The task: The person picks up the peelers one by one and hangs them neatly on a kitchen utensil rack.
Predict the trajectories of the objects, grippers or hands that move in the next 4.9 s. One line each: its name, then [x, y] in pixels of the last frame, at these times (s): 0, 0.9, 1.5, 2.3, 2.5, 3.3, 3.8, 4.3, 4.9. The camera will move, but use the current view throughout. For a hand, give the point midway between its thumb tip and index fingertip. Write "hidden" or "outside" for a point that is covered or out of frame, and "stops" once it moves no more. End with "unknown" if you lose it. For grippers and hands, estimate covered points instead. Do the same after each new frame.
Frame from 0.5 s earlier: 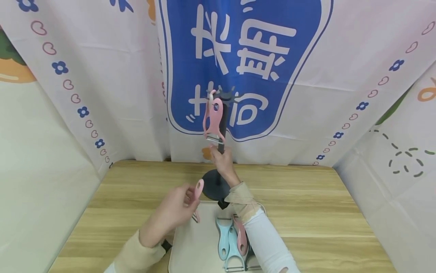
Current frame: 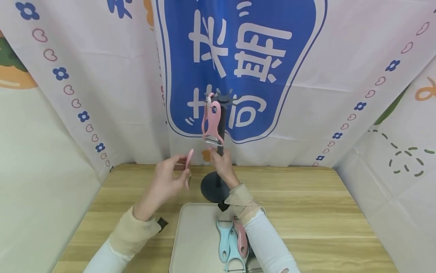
pink peeler: [189, 165] [191, 119] [202, 99] [214, 91] stops
left hand: [183, 165] [185, 118] [195, 104] [204, 100] [204, 100] [205, 105] [204, 107] [200, 110] [199, 133]

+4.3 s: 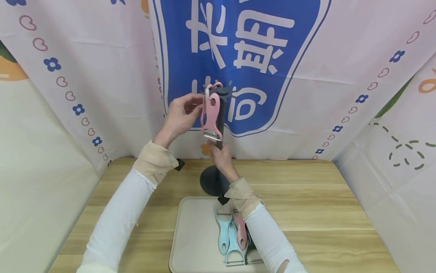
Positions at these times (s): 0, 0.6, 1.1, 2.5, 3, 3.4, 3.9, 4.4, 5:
black peeler: [249, 248] [249, 248] [249, 248] [250, 235] [249, 233] [252, 234] [256, 217] [248, 189] [243, 165]
left hand: [198, 104] [197, 127] [216, 141] [220, 139] stops
right hand: [206, 148] [205, 151] [225, 160] [244, 235] [243, 235] [246, 237] [250, 216] [244, 185] [239, 162]

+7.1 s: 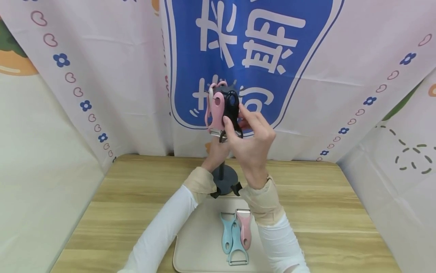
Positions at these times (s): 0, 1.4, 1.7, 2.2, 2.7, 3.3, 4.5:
right hand: [227, 111] [227, 115] [235, 119] [235, 146] [234, 190] [238, 221] [240, 220]

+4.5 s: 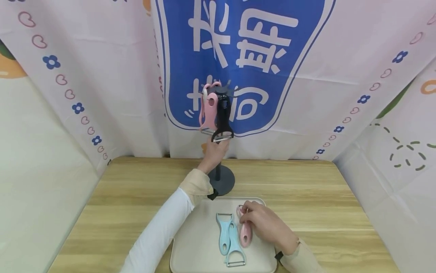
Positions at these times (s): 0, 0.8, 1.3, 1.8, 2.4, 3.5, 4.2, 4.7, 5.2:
pink peeler: [245, 228] [236, 216] [236, 194] [242, 167] [248, 149] [250, 115] [244, 109] [241, 108] [239, 109]
right hand: [237, 220] [233, 214] [229, 196] [237, 169] [241, 152] [244, 123] [239, 116] [236, 115] [235, 115]

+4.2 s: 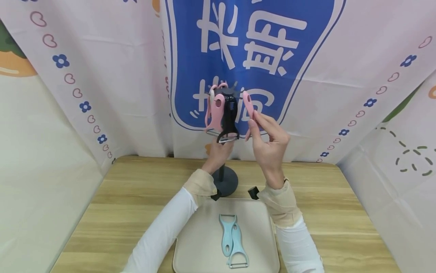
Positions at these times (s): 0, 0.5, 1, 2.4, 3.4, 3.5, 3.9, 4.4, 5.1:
pink peeler: [250, 111] [247, 110] [245, 111] [242, 115] stops
light blue peeler: [228, 234] [228, 234] [228, 234] [228, 234] [228, 234] [228, 234] [227, 234] [226, 236] [219, 234]
right hand: [245, 117] [242, 116] [241, 116] [241, 119] [226, 180] [223, 191] [220, 221] [222, 228] [214, 228]

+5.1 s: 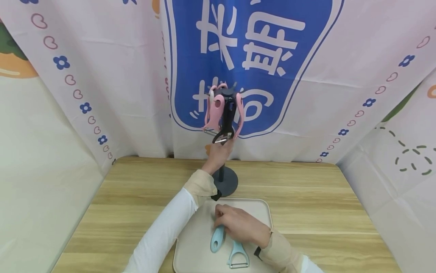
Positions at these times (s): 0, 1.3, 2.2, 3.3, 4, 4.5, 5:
light blue peeler: [219, 234] [234, 199] [245, 156] [258, 104] [249, 102] [246, 103] [244, 103]
right hand: [215, 228] [227, 201] [241, 158] [252, 107] [247, 105] [243, 105] [240, 107]

